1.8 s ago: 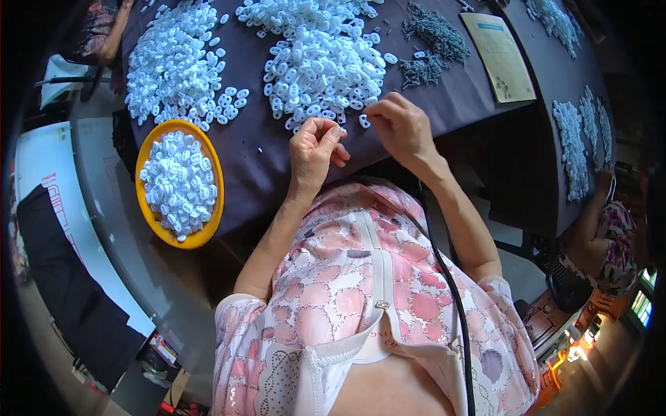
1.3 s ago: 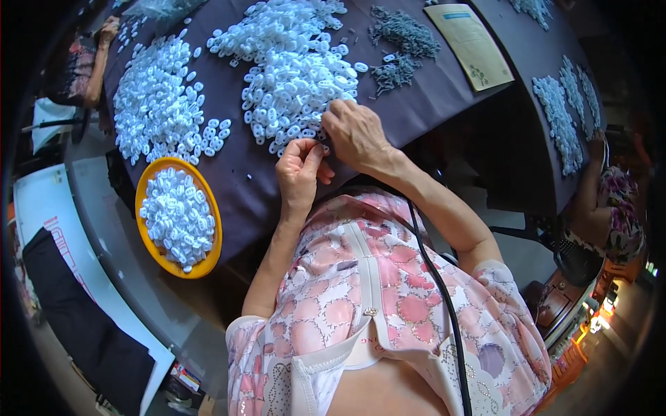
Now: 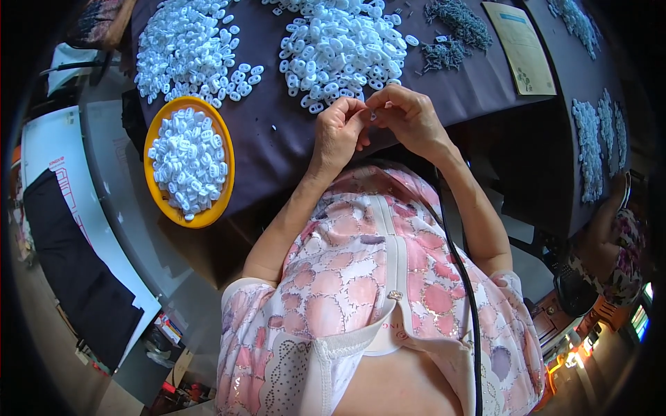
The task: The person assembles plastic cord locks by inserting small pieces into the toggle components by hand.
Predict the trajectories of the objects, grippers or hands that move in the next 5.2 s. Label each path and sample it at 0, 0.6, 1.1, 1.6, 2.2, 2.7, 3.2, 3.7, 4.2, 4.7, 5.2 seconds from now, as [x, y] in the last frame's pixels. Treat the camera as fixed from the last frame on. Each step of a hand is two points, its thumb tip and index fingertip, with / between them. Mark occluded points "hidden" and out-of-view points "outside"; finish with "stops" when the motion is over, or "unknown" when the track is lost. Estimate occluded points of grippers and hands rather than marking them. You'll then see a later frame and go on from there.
right hand: [377, 113]/[372, 107] [379, 110]/[377, 102] [395, 104]/[392, 89] [422, 79]/[422, 76] [386, 104]/[390, 97] [388, 106]/[385, 95] [389, 105]/[381, 93] [388, 102]/[382, 90] [382, 104]/[378, 93] [383, 105]/[378, 95] [380, 111]/[376, 102]

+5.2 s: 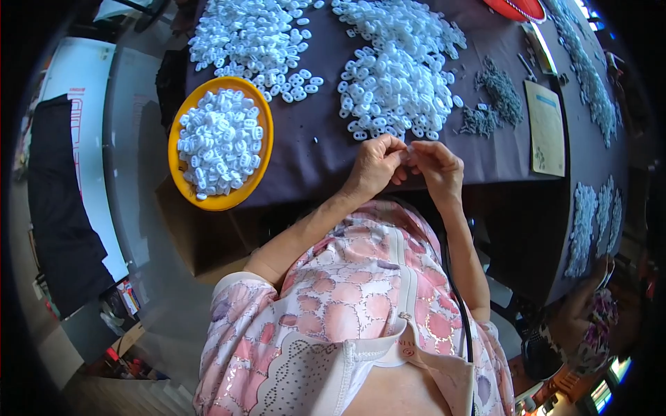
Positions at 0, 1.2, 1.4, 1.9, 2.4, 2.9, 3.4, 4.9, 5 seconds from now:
small white cord lock plunger: [407, 153] hidden hidden hidden hidden hidden hidden [363, 150] [363, 151]
white oval cord lock shell: [410, 150] hidden hidden hidden hidden hidden hidden [367, 149] [367, 151]
left hand: [406, 151]/[408, 154] [365, 154]/[367, 149] [366, 154]/[368, 153] [370, 154]/[371, 154] [367, 150]/[368, 154] [368, 153]/[369, 159] [365, 154]/[367, 159] [362, 143]/[364, 151] [363, 146]/[364, 151]
right hand: [413, 155]/[411, 146] [376, 158]/[370, 152] [378, 157]/[371, 151] [379, 160]/[371, 152] [375, 156]/[374, 151] [376, 158]/[377, 155] [375, 161]/[375, 158] [389, 164]/[387, 152] [416, 162]/[417, 156]

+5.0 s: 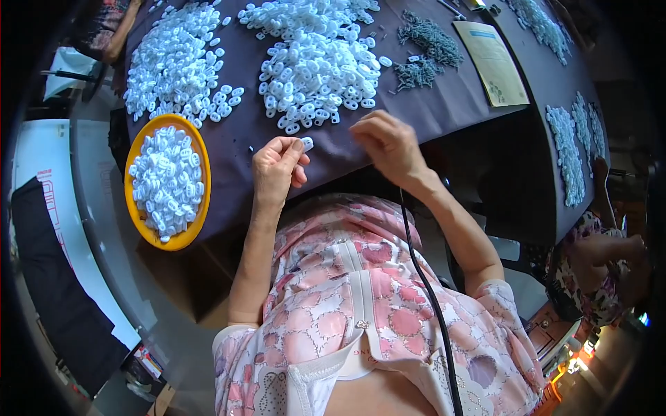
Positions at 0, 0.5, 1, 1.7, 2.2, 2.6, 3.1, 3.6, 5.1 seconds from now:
small white cord lock plunger: [302, 146] [308, 142] [305, 142] [163, 174] hidden hidden hidden hidden hidden
white oval cord lock shell: [306, 144] [311, 140] [308, 139] [164, 172] hidden hidden hidden hidden hidden
small white cord lock plunger: hidden hidden hidden hidden hidden hidden [343, 123] [341, 132] [337, 146]
left hand: [300, 139]/[304, 145] [302, 136]/[311, 143] [300, 137]/[306, 142] [163, 178]/[160, 174] [332, 129]/[330, 125] [340, 118]/[331, 118] [343, 126]/[338, 124] [338, 132]/[337, 128] [333, 143]/[335, 139]
right hand: [359, 137]/[357, 130] [393, 91]/[395, 90] [410, 92]/[407, 88] [405, 95]/[402, 91] [403, 97]/[402, 91] [400, 98]/[398, 94] [400, 98]/[397, 93] [379, 113]/[375, 110] [342, 142]/[336, 134]

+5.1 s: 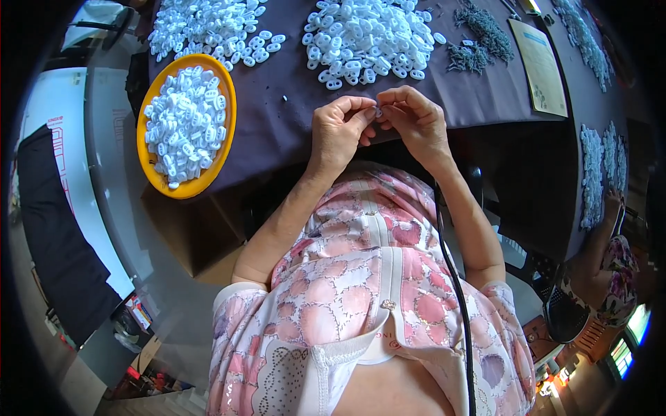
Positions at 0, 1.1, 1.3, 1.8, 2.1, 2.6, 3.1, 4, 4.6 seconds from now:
left hand: [374, 108]/[377, 104] [377, 113]/[378, 110] [375, 107]/[378, 106] [375, 106]/[377, 103] [375, 106]/[377, 103] [373, 109]/[375, 107] [374, 110]/[376, 107] [363, 109]/[363, 105] [365, 109]/[364, 105]
right hand: [385, 109]/[380, 99] [385, 113]/[383, 106] [387, 110]/[385, 101] [387, 110]/[383, 95] [388, 109]/[383, 95] [381, 113]/[376, 102] [384, 110]/[380, 99] [619, 153]/[598, 160] [426, 83]/[425, 75]

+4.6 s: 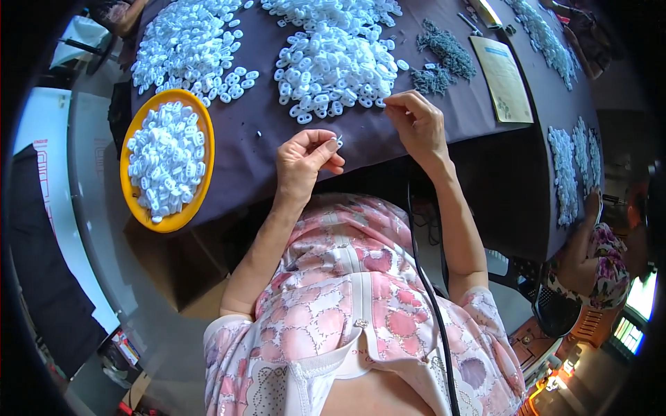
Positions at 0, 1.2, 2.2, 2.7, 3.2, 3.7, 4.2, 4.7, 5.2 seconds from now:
white oval cord lock shell: [381, 103] [346, 122] [342, 127] [341, 126] [343, 128] [341, 132] [337, 129] hidden hidden
right hand: [391, 109]/[390, 101] [350, 124]/[347, 115] [349, 127]/[346, 119] [350, 128]/[345, 119] [350, 130]/[346, 120] [349, 134]/[343, 126] stops

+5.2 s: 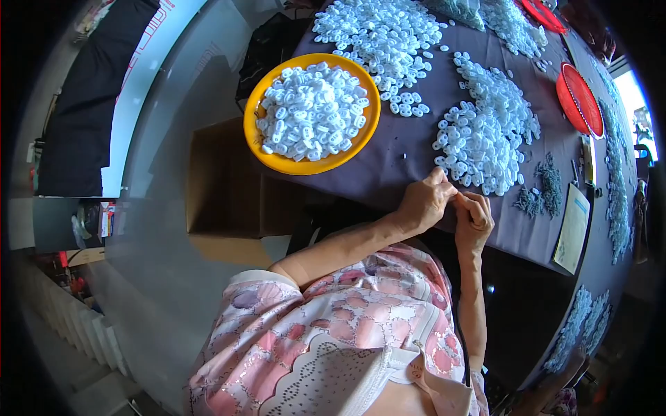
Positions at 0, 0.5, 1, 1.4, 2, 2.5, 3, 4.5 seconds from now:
left hand: [449, 193]/[454, 192] [449, 195]/[451, 197] [449, 185]/[445, 187] [357, 112]/[354, 110] [324, 106]/[319, 102] [433, 170]/[433, 168] [464, 188]/[467, 180] [459, 202]/[461, 202]
right hand: [459, 201]/[461, 198] [459, 203]/[460, 196] [455, 201]/[461, 190] [507, 218]/[508, 215] [514, 208]/[515, 206] [515, 213]/[517, 213] [502, 213]/[505, 208] [465, 202]/[465, 196]

